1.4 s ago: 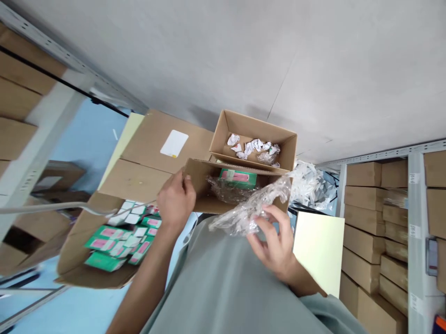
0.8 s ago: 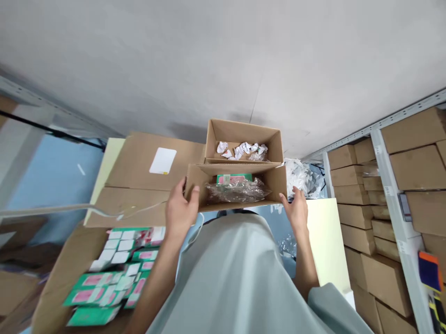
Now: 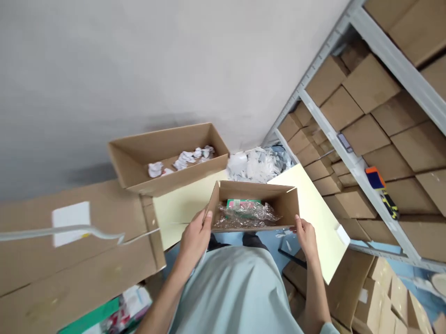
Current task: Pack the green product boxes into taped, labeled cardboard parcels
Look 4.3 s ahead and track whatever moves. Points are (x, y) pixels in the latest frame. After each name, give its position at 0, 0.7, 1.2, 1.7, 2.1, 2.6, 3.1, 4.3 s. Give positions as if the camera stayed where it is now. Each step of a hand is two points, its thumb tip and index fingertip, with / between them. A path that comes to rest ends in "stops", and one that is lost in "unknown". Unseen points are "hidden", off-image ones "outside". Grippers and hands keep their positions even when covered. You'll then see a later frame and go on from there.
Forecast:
cardboard parcel box: (252, 206) (314, 203) (317, 201) (318, 202) (316, 205) (316, 206) (309, 207) (315, 203)
clear plastic cushioning wrap: (245, 215) (347, 206) (357, 197) (359, 185) (359, 185) hidden hidden hidden
left hand: (210, 213)/(214, 212) (315, 186)/(309, 183) (327, 186)/(323, 182) (325, 183)/(324, 181) (327, 198)/(322, 195) (327, 193)/(325, 183) (320, 190)/(318, 185) (329, 183)/(326, 181)
right hand: (297, 214)/(294, 229) (364, 229)/(350, 238) (358, 225)/(346, 225) (354, 210)/(356, 207) (354, 210)/(354, 208) (353, 214)/(349, 215) (349, 217)/(349, 216) (357, 210)/(357, 209)

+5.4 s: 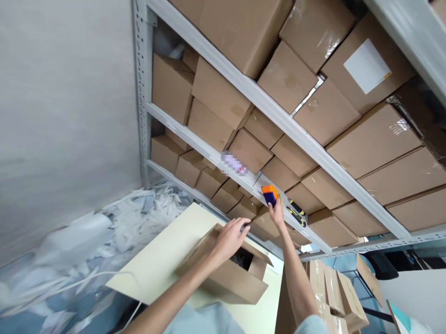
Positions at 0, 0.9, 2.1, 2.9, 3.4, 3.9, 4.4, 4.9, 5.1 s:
cardboard parcel box: (226, 264) (226, 258) (226, 258) (226, 258) (226, 258) (224, 256) (227, 259) (234, 258) (234, 259)
orange and blue tape dispenser: (270, 195) (249, 265) (239, 308) (257, 253) (244, 259) (241, 256) (241, 261) stops
left hand: (248, 226)/(252, 224) (213, 284)/(225, 265) unknown
right hand: (269, 202)/(271, 199) (225, 290)/(220, 288) (247, 317)/(244, 323) (260, 262)/(262, 266) (247, 267)/(250, 274) (243, 263)/(248, 274) (240, 272)/(246, 278) (241, 268)/(247, 279) (244, 269)/(249, 278)

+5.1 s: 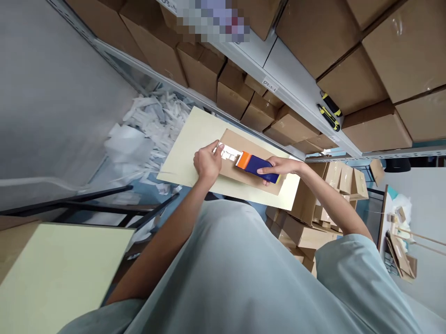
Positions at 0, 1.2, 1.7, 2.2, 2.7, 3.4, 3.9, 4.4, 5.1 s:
cardboard parcel box: (249, 161) hidden (231, 159) (236, 160) (244, 155) (245, 161) (251, 160) (252, 160) (257, 161)
orange and blue tape dispenser: (257, 167) (303, 184) (308, 187) (292, 183) (308, 165) (289, 72) (292, 78) stops
right hand: (258, 176)/(265, 181) (309, 189)/(312, 195) (313, 192)/(315, 197) (289, 186)/(289, 188) (305, 168)/(306, 165) (293, 80)/(296, 68) (296, 180)/(302, 170) (283, 173)/(288, 169) (259, 148)/(262, 139)

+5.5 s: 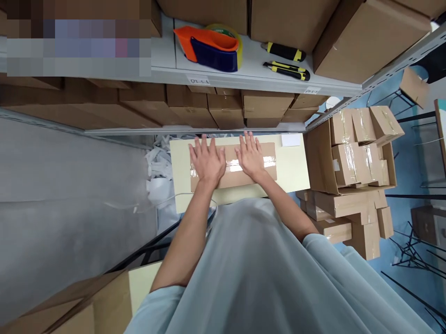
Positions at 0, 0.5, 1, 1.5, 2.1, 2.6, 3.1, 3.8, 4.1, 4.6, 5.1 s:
cardboard parcel box: (233, 165) (231, 167) (232, 167) (232, 166) (236, 166) (238, 166) (233, 166) (243, 162) (240, 163) (239, 161) (236, 161)
left hand: (221, 148)/(213, 137) (199, 150)/(181, 141) (198, 149)/(178, 139) (195, 149)/(180, 140) (197, 149)/(184, 142) (196, 150)/(183, 142) (195, 157)/(183, 160) (208, 177)/(212, 184) (216, 182)/(214, 185) (258, 157)/(244, 148) (281, 152)/(274, 143)
right hand: (237, 147)/(241, 135) (254, 144)/(261, 131) (257, 145)/(260, 134) (261, 144)/(259, 136) (280, 292)/(276, 284) (268, 157)/(271, 142) unknown

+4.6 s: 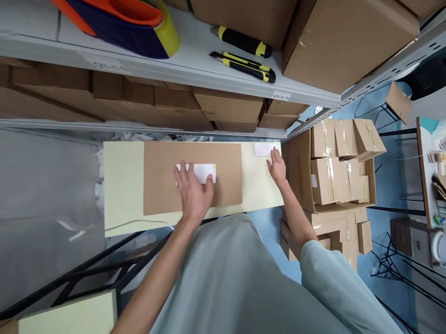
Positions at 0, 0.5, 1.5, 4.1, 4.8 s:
white adhesive label: (267, 148) (267, 148) (267, 149) (245, 152) (176, 241)
left hand: (211, 177)/(194, 163) (243, 171)/(237, 159) (262, 172)/(260, 162) unknown
right hand: (268, 161)/(269, 152) (276, 157)/(270, 153) (278, 157)/(272, 151) (258, 152)/(256, 143) (185, 236)/(206, 231)

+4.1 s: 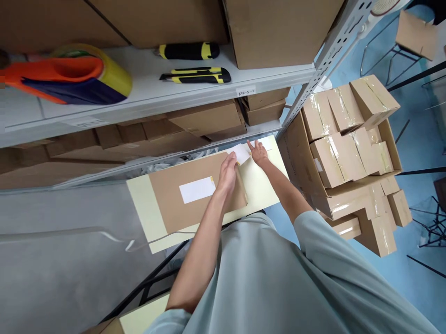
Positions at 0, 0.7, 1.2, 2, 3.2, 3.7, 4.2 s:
white adhesive label: (239, 154) (188, 247) (112, 245) (41, 298) (112, 267) (138, 251) (135, 233)
white label backing paper: hidden hidden hidden hidden (35, 305) outside hidden
right hand: (252, 150)/(248, 142) (184, 252)/(206, 242) (93, 265)/(135, 243) (40, 301)/(105, 267) (113, 267)/(133, 257) (140, 257)/(170, 241) (147, 248)/(173, 235)

